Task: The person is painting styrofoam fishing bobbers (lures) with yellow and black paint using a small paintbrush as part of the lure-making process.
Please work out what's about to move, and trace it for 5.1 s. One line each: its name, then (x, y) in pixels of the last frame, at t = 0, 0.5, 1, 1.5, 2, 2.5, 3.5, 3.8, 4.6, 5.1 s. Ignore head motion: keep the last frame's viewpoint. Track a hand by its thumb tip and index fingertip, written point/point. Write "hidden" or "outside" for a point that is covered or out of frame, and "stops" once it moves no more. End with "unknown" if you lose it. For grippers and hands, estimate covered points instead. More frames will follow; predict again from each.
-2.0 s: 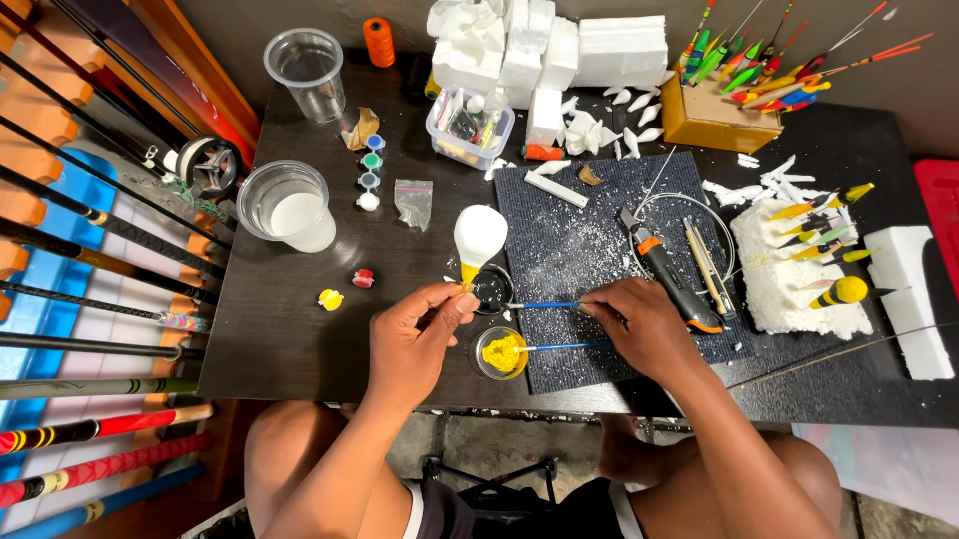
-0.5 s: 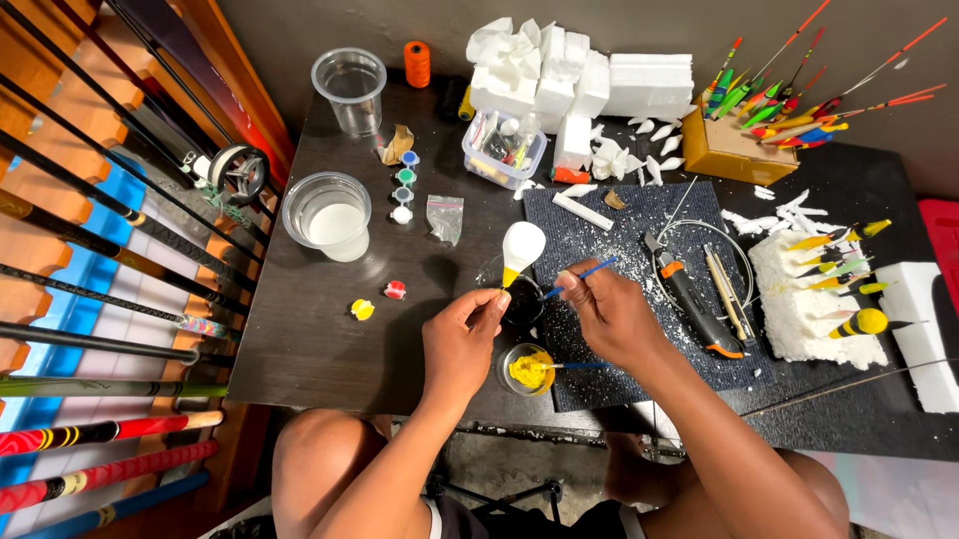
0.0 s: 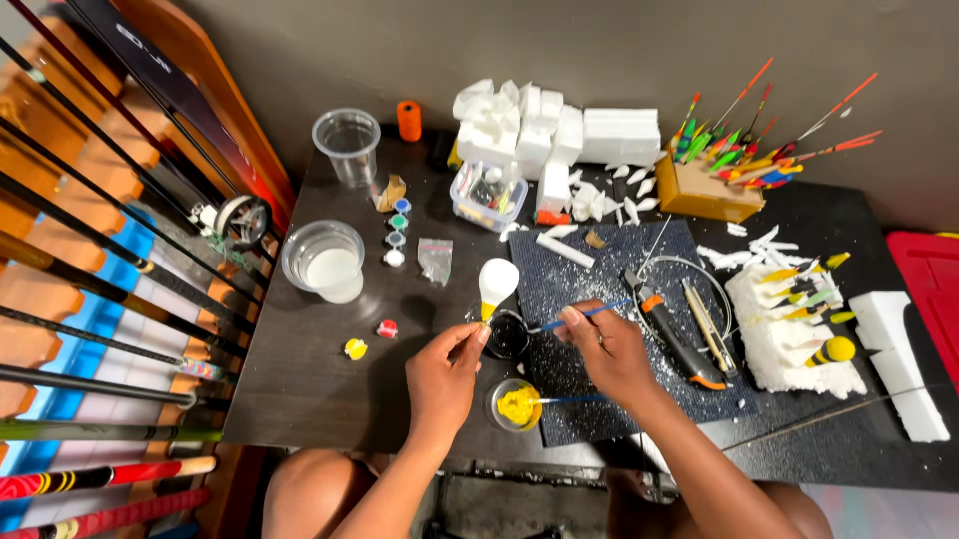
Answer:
white foam bobber with yellow tip: (496, 286) (512, 246) (568, 261) (582, 289) (569, 292) stops
blue paintbrush with black bristles: (578, 316) (634, 311) (668, 318) (669, 338) (681, 348) (679, 342) (675, 345) (668, 344) (659, 341) (661, 338)
left hand: (485, 332)/(480, 327) (515, 306)/(515, 295) (568, 320)/(570, 314) (588, 349)/(591, 347) (576, 359)/(576, 352) stops
right hand: (574, 313)/(562, 325) (625, 312)/(619, 314) (683, 315)/(663, 316) (671, 345)/(664, 334) (672, 351)/(668, 344) (665, 347)/(663, 338) (658, 350)/(658, 341) (651, 348)/(656, 337) (650, 348)/(652, 338) (653, 343)/(648, 336)

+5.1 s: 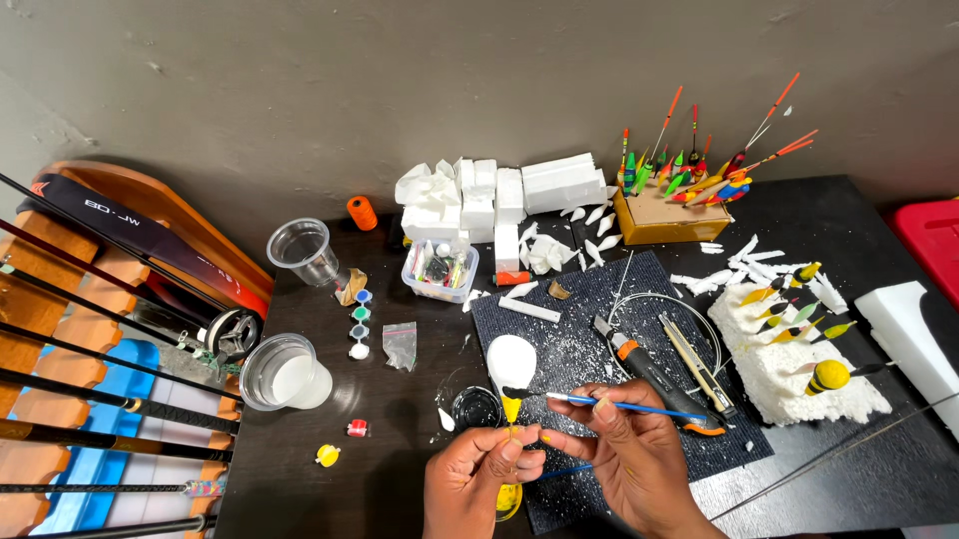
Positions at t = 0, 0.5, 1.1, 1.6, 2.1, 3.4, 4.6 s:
white foam bobber with yellow tip: (511, 371) (513, 372) (501, 372) (498, 370) (492, 372) (485, 380) (479, 381)
blue paintbrush with black bristles: (611, 403) (612, 402) (620, 408) (623, 438) (616, 441) (616, 455) (613, 468)
right hand: (604, 410)/(598, 402) (604, 410)/(598, 402) (609, 412)/(603, 404) (598, 438)/(601, 429) (585, 436)/(590, 431) (583, 449)/(593, 444) (581, 459)/(596, 452)

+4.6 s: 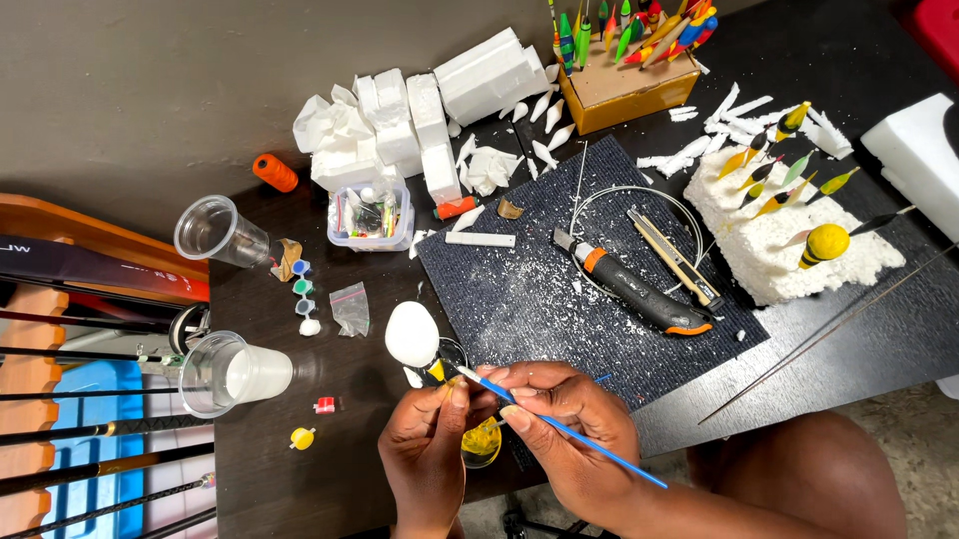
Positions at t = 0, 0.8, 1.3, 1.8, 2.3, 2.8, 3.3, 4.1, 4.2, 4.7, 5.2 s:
white foam bobber with yellow tip: (417, 340) (415, 337) (410, 330) (426, 346) (427, 346) (425, 351) (424, 354) (420, 363) (419, 362) (414, 369) (413, 381)
blue paintbrush with black bristles: (551, 422) (544, 439) (578, 412) (569, 410) (558, 413) (553, 417) (553, 425) (545, 446) (546, 446) (539, 452) (535, 462)
left hand: (458, 392)/(467, 393) (460, 396)/(469, 403) (452, 399)/(459, 395) (472, 406)/(466, 403) (467, 402)/(469, 402) (467, 399)/(468, 404) (467, 400)/(465, 402) (463, 403)/(460, 410) (462, 403)/(456, 410) (467, 399)/(459, 414) (468, 400)/(470, 392)
right hand: (516, 418)/(529, 410) (512, 430)/(514, 428) (544, 408)/(550, 400) (541, 409)/(548, 398) (528, 406)/(532, 398) (525, 415)/(530, 406) (525, 423)/(530, 413) (515, 436)/(521, 427) (515, 438)/(521, 429) (512, 442)/(518, 436) (504, 446)/(520, 448)

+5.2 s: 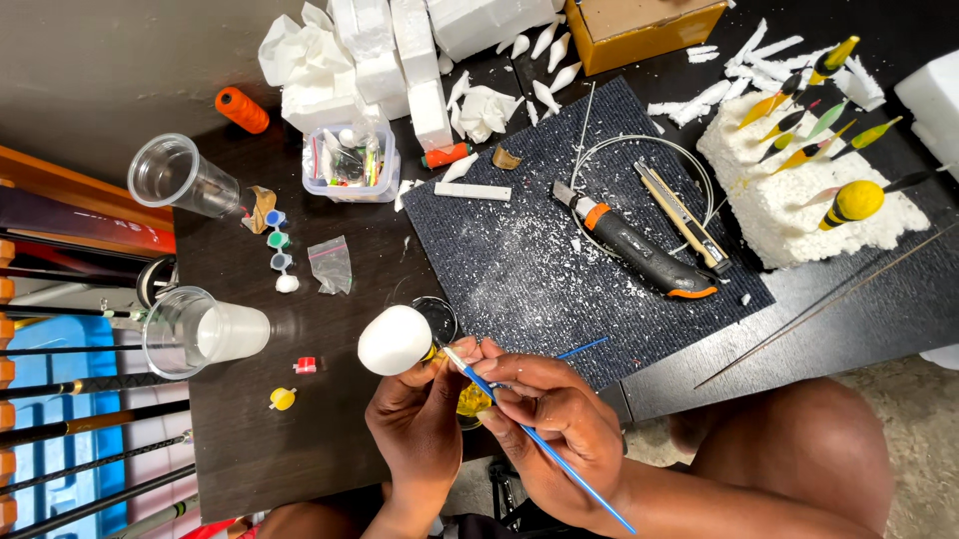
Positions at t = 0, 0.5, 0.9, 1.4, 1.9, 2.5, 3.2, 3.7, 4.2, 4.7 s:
white foam bobber with yellow tip: (399, 341) (392, 342) (385, 340) (379, 326) (378, 319) (396, 314) (401, 294) (424, 270) (436, 282) (461, 314)
blue paintbrush with black bristles: (530, 431) (528, 432) (531, 436) (522, 452) (506, 452) (498, 458) (609, 390) (597, 330) (615, 340) (625, 394)
left hand: (457, 361)/(460, 353) (451, 365)/(450, 357) (446, 362)/(443, 360) (445, 357)/(437, 379) (452, 354)/(440, 386) (450, 359)/(450, 359) (454, 348)/(457, 353) (449, 363)/(439, 364) (430, 379)/(448, 370) (429, 381)/(420, 378)
right hand: (497, 415)/(515, 417) (493, 416)/(508, 410) (491, 422)/(504, 413) (482, 434)/(490, 422) (471, 432)/(475, 426) (468, 441)/(474, 437) (560, 376)/(560, 402) (578, 342)/(571, 320) (601, 350)/(580, 327) (607, 398)/(602, 383)

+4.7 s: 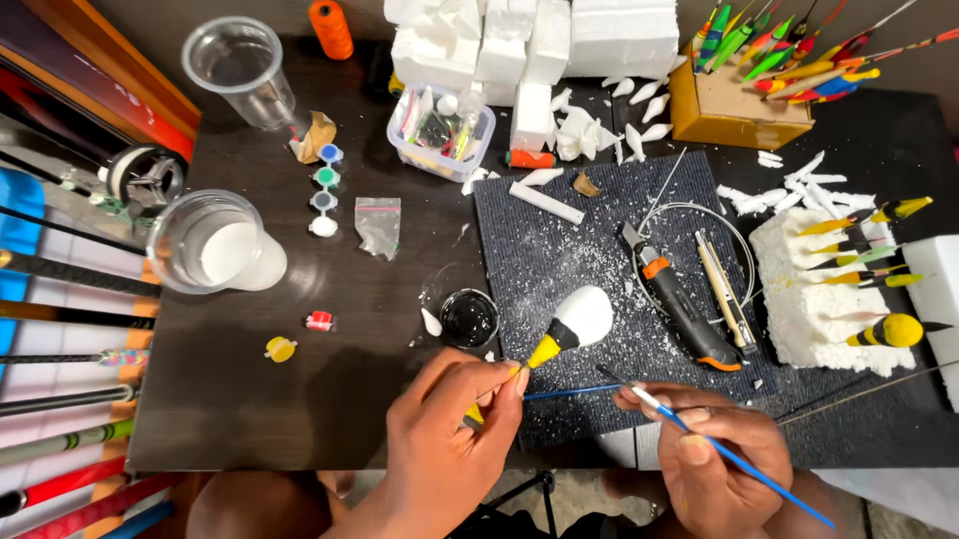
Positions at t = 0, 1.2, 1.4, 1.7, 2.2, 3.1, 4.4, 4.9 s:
white foam bobber with yellow tip: (577, 322) (561, 381) (557, 388) (558, 390) (557, 386) (556, 385) (554, 388) (552, 391)
blue paintbrush with black bristles: (716, 446) (694, 456) (693, 456) (694, 452) (691, 446) (678, 454) stops
left hand: (519, 379)/(512, 373) (459, 376)/(495, 380) (462, 386)/(494, 392) (455, 393)/(497, 394) (454, 394)/(497, 393) (464, 389)/(498, 387) (456, 391)/(498, 399) (458, 392)/(495, 401)
right hand: (692, 445)/(693, 429) (651, 447)/(648, 437) (647, 450)/(644, 437) (658, 443)/(642, 423) (648, 436)/(644, 420) (634, 445)/(624, 433) (633, 438)/(634, 429) (635, 435)/(634, 426)

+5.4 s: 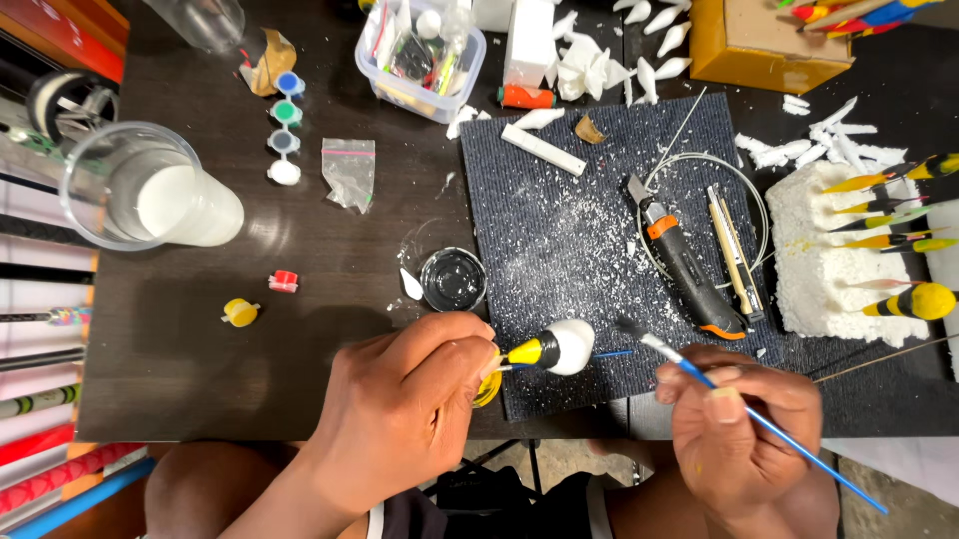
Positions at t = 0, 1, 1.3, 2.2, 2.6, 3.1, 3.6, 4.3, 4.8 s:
white foam bobber with yellow tip: (560, 347) (538, 251) (592, 288) (599, 362) (551, 376) (558, 374) (561, 373) (527, 355) (400, 264)
blue paintbrush with black bristles: (752, 415) (678, 435) (750, 391) (728, 329) (658, 337) (662, 337) (663, 343) (788, 407) (595, 331)
left hand: (467, 356)/(484, 359) (458, 309)/(482, 295) (505, 345)/(525, 328) (544, 537)/(513, 319) outside/(559, 380) outside/(562, 376) (552, 514)/(573, 402) outside/(479, 361) (469, 428)/(323, 280)
right hand: (723, 395)/(718, 382) (678, 454)/(664, 409) (712, 407)/(735, 367) (635, 350)/(676, 303) (578, 369)/(606, 320) (579, 366)/(610, 320) (580, 368)/(612, 319) (725, 399)/(730, 362) (569, 339)/(565, 338)

